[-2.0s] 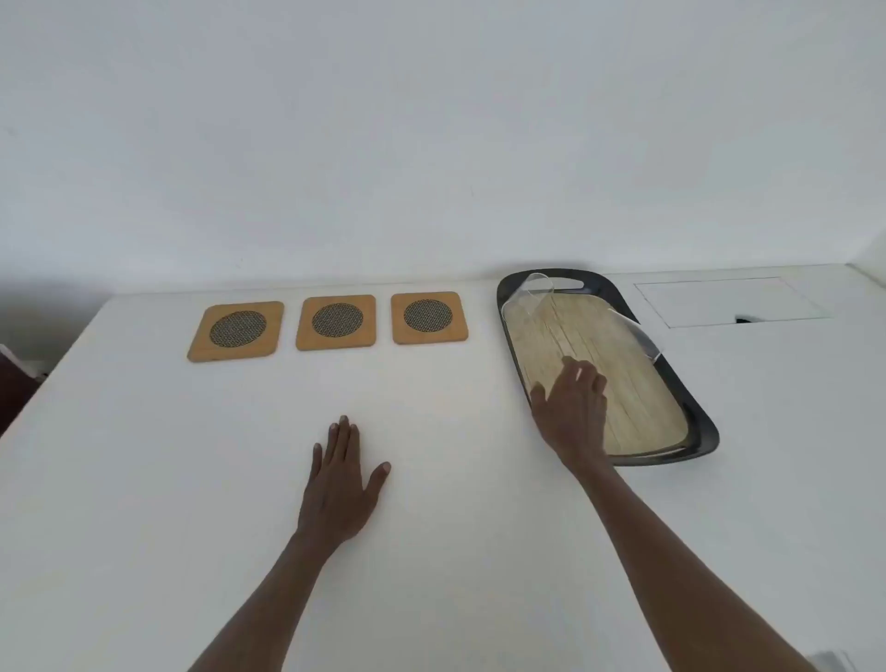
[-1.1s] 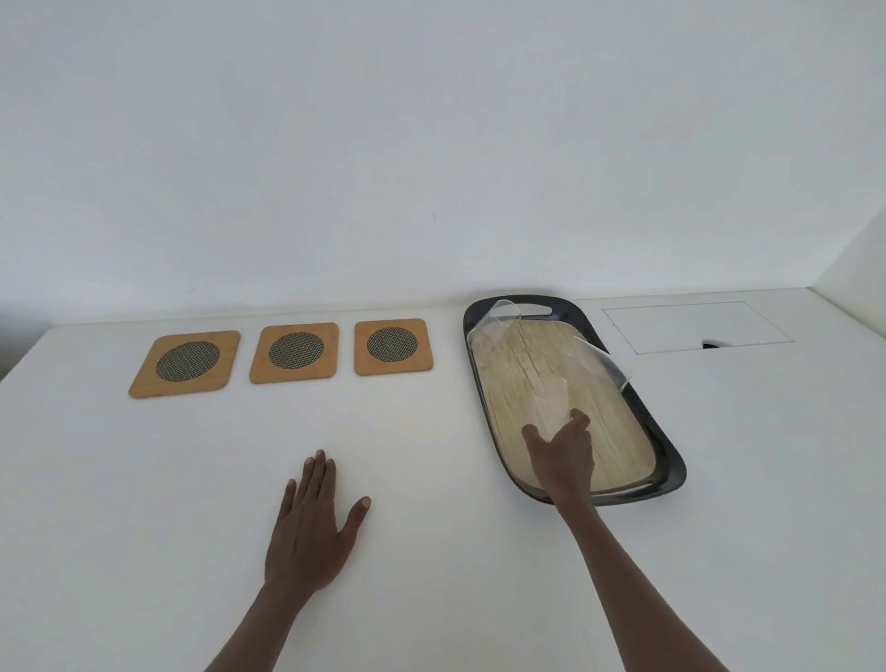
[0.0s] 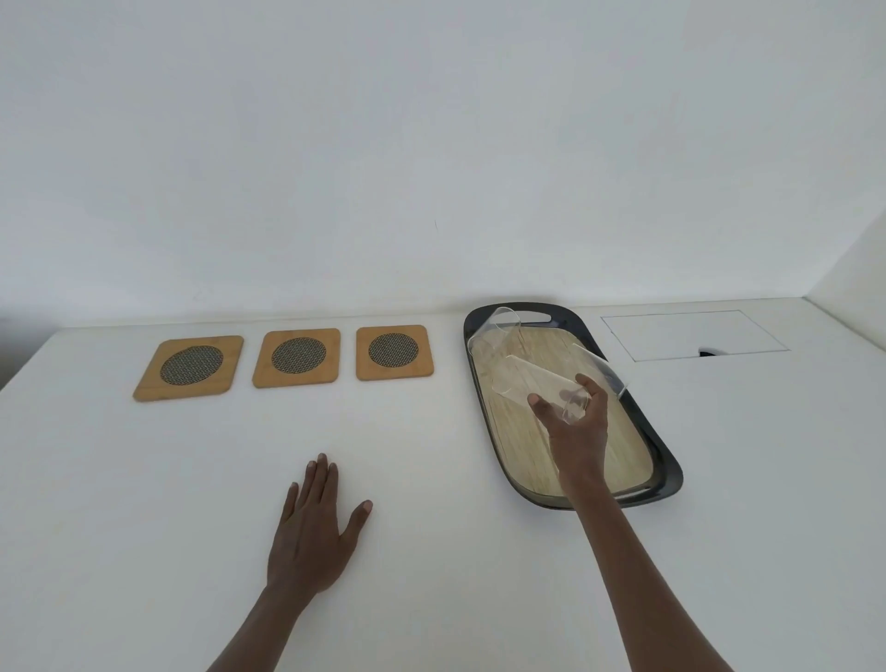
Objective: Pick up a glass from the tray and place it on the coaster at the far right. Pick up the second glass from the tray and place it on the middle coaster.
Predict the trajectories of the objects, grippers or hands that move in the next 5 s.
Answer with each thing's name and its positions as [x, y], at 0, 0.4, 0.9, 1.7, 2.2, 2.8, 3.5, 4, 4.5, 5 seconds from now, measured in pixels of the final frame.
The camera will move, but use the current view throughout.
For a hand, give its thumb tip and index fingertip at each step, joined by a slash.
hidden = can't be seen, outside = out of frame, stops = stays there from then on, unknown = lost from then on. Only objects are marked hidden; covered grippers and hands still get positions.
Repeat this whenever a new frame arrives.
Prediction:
clear drinking glass: [540, 389] [524, 381] [476, 341] [398, 321] stops
left hand: [362, 500]/[325, 461] [365, 500]/[325, 459] [347, 441]/[311, 410] [347, 440]/[310, 413] [347, 440]/[310, 412] [347, 439]/[309, 413] [347, 441]/[310, 413] [362, 444]/[320, 414] [453, 460]/[415, 421] [453, 463]/[418, 423]
right hand: [532, 396]/[575, 378] [513, 389]/[557, 362] [466, 347]/[507, 317] [384, 324]/[413, 292] [379, 328]/[408, 296] [414, 295]/[441, 288] [493, 330]/[522, 332] [536, 357]/[558, 355] [594, 380]/[613, 357] [591, 400]/[611, 366]

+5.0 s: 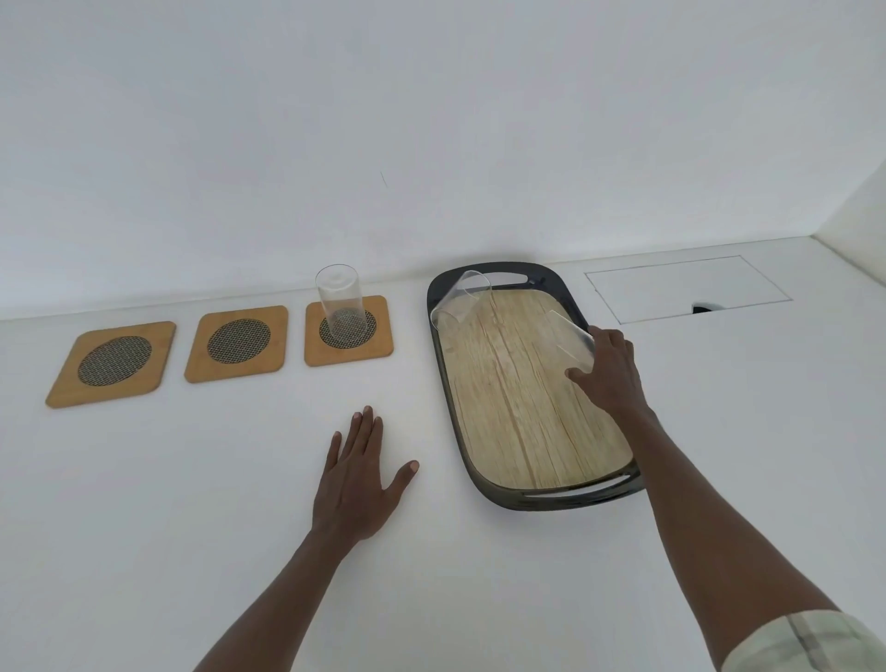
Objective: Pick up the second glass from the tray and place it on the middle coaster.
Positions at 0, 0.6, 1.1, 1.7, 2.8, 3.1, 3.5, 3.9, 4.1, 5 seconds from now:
clear drinking glass: [569, 341] [563, 346] [561, 347] [545, 360] [325, 331] [279, 309] [232, 300] [231, 311] [225, 314] [224, 315]
left hand: [410, 461]/[372, 414] [410, 461]/[372, 415] [410, 463]/[373, 416] [410, 464]/[372, 417] [189, 463]/[151, 429] [168, 468]/[129, 436] stops
right hand: [568, 375]/[591, 335] [550, 372]/[580, 340] [550, 362]/[596, 336] [528, 376]/[582, 335] [294, 357]/[337, 302] [229, 339]/[271, 283] [196, 313]/[232, 263] [197, 317]/[233, 274] stops

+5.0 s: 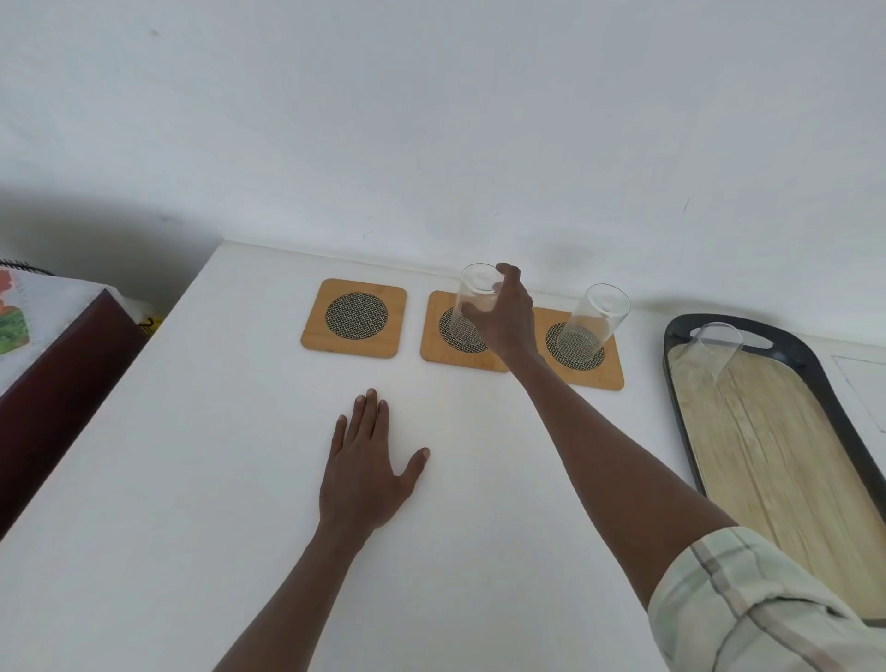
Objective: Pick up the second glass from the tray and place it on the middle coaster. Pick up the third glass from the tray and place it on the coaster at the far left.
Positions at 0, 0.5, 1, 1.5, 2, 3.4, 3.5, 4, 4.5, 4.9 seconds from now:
clear drinking glass: [707, 355] [707, 355] [707, 355] [707, 355] [707, 355] [711, 353] [709, 352] [725, 354] [759, 381] [792, 414]
left hand: [420, 446]/[377, 399] [419, 447]/[375, 400] [446, 461]/[401, 414] [567, 476]/[519, 420] [602, 473]/[557, 419] [608, 475]/[556, 419] stops
right hand: [462, 306]/[498, 270] [486, 296]/[530, 271] [576, 377]/[597, 354] [712, 426]/[731, 407] [771, 427]/[791, 409] [693, 345]/[733, 368] [693, 344]/[727, 369] [707, 353]/[720, 375] [746, 393]/[761, 398] [787, 437]/[814, 425]

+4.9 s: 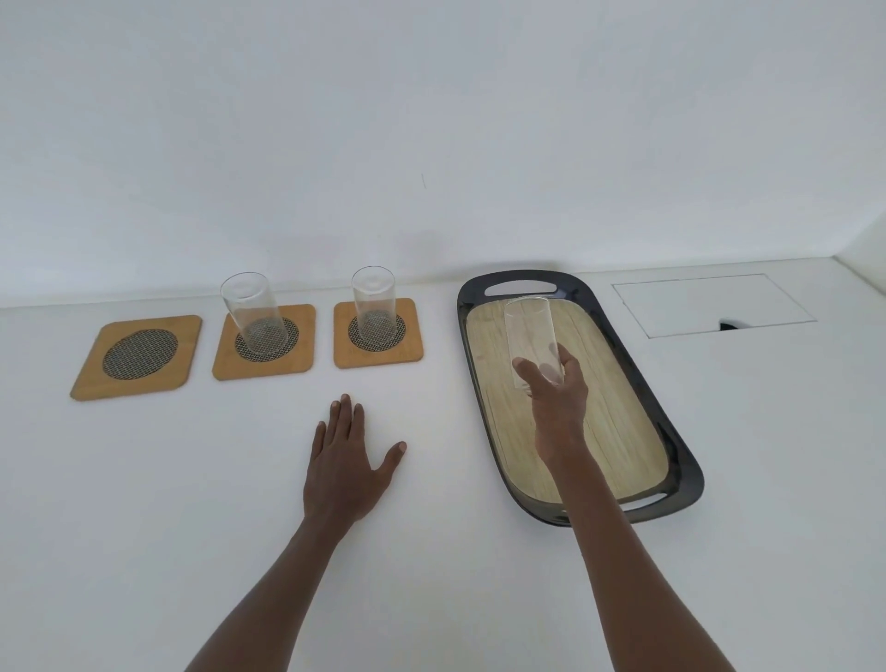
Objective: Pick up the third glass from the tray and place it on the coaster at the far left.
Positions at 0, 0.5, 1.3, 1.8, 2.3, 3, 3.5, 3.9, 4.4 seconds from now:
clear drinking glass: [532, 341] [542, 341] [417, 361] [224, 360] [138, 329] [105, 322] stops
left hand: [397, 442]/[352, 404] [396, 444]/[353, 405] [269, 470]/[224, 436] [123, 492]/[77, 461] [108, 484]/[67, 456] stops
right hand: [515, 362]/[551, 346] [530, 360]/[577, 343] [402, 377]/[462, 331] [210, 385]/[266, 320] [120, 349]/[175, 290] [86, 336]/[127, 282] [83, 336]/[128, 288] [80, 339]/[126, 293] [76, 340]/[128, 294]

